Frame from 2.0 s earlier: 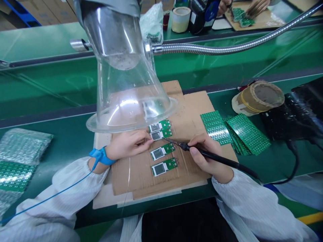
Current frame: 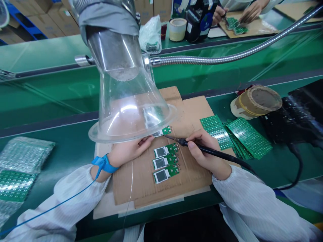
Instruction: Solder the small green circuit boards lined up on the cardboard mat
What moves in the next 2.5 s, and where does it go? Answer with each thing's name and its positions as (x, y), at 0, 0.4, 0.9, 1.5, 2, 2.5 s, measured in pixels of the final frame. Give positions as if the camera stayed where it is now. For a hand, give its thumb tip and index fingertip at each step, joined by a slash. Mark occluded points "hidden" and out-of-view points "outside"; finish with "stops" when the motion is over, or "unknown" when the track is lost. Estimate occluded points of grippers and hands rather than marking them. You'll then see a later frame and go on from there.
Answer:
black soldering iron: (197, 147) (201, 145) (204, 140) (194, 136) (194, 136) (197, 136)
small green circuit board with display: (161, 132) (161, 131) (165, 144) stops
left hand: (151, 138)/(148, 141) (150, 138)/(149, 139) (146, 133)/(148, 133) (147, 133)/(145, 135) (149, 132)/(146, 134) (147, 134)/(147, 134)
right hand: (186, 142)/(188, 143) (193, 141)/(193, 140) (195, 133)/(194, 135) (182, 130)/(183, 134) (182, 131)/(183, 133) (187, 129)/(186, 132)

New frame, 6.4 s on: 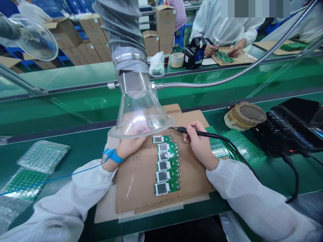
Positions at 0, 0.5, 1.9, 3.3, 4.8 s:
black soldering iron: (195, 132) (199, 139) (196, 148) outside outside
small green circuit board with display: (168, 155) (168, 155) (168, 155) (168, 155) (164, 148)
brown cardboard sheet: (157, 168) (160, 176) stops
left hand: (150, 130)/(149, 132) (150, 138)/(147, 141) (151, 141)/(145, 146) (157, 138)/(157, 136) (161, 151)/(163, 138)
right hand: (188, 124)/(187, 131) (191, 131)/(190, 138) (186, 141)/(185, 143) unknown

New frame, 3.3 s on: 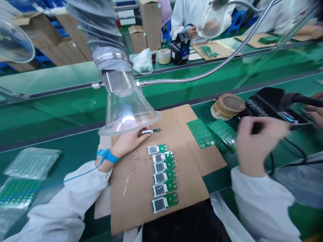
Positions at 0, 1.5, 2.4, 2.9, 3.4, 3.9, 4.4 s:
small green circuit board with display: (165, 202) (165, 202) (165, 202) (164, 202) (161, 150) hidden hidden
small green circuit board with display: (165, 188) (165, 188) (165, 187) (156, 146) (158, 146) hidden hidden
small green circuit board with display: (165, 177) (165, 177) (157, 144) (157, 143) (158, 144) hidden hidden
small green circuit board with display: (165, 166) (156, 142) (156, 141) (156, 140) (158, 141) hidden hidden
small green circuit board with display: (163, 158) (155, 139) (156, 138) (156, 138) (158, 139) hidden hidden
small green circuit board with display: (157, 149) (155, 136) (156, 135) (156, 135) (157, 136) hidden hidden
brown cardboard sheet: (155, 168) (155, 168) (155, 168) (155, 168) (155, 168) (155, 168) (163, 154)
left hand: (150, 134)/(150, 131) (154, 144)/(156, 133) (156, 146)/(156, 131) (157, 148)/(156, 131) (155, 151)/(157, 133) unknown

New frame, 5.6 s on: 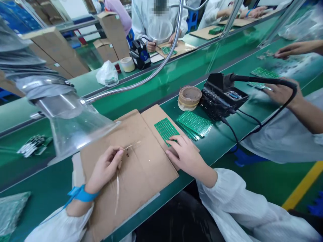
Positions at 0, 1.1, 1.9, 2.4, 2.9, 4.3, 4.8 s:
black soldering iron: (241, 78) hidden (211, 149) (211, 149) (211, 146) (203, 142) (202, 141)
thin solder wire: (118, 175) (138, 157) stops
left hand: (123, 151)/(123, 154) (153, 134)/(151, 135) (155, 136)/(152, 138) (156, 136)/(153, 139) (156, 135)/(153, 137) (155, 133)/(154, 135) (156, 132)/(154, 134)

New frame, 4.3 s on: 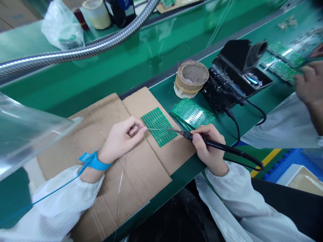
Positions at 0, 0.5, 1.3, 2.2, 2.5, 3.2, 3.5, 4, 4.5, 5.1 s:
black soldering iron: (202, 139) (201, 139) (200, 135) (199, 137) (195, 134) (193, 131) (192, 127) (190, 126) (186, 123) (183, 122)
thin solder wire: (125, 158) (125, 158) (119, 154) (121, 153) (121, 153) (123, 152) (124, 151) (125, 150) (126, 149) (128, 149)
left hand: (143, 128)/(141, 131) (144, 128)/(141, 130) (140, 122)/(138, 121) (142, 121)/(141, 121) (141, 119)/(140, 119) (142, 117)/(141, 117) (141, 114)/(139, 114) (142, 113)/(140, 115) (141, 110)/(139, 112) (142, 110)/(140, 112)
right hand: (192, 134)/(192, 134) (191, 134)/(190, 134) (190, 131)/(190, 130) (187, 131)/(188, 129) (183, 128)/(184, 127) (183, 126)/(184, 124) (182, 119)/(182, 121) (179, 120)/(180, 121) (176, 119)/(177, 118) (171, 119)/(174, 117)

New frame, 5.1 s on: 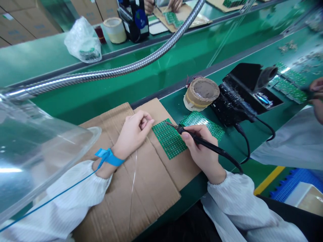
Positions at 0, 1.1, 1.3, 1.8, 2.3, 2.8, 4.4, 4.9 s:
black soldering iron: (195, 137) (194, 137) (194, 137) (198, 139) (198, 141) (201, 142) (205, 142) (207, 144)
left hand: (152, 121)/(151, 123) (151, 121)/(149, 124) (151, 122)/(149, 125) (153, 123)/(151, 126) (155, 126)/(154, 128) (157, 127)/(156, 129) (140, 198)/(140, 203) unknown
right hand: (182, 133)/(185, 130) (181, 133)/(183, 131) (182, 134)/(184, 131) (186, 133)/(187, 133) (187, 134)/(187, 136) (192, 135)/(192, 136) (194, 135)/(192, 133) (200, 138)/(195, 134)

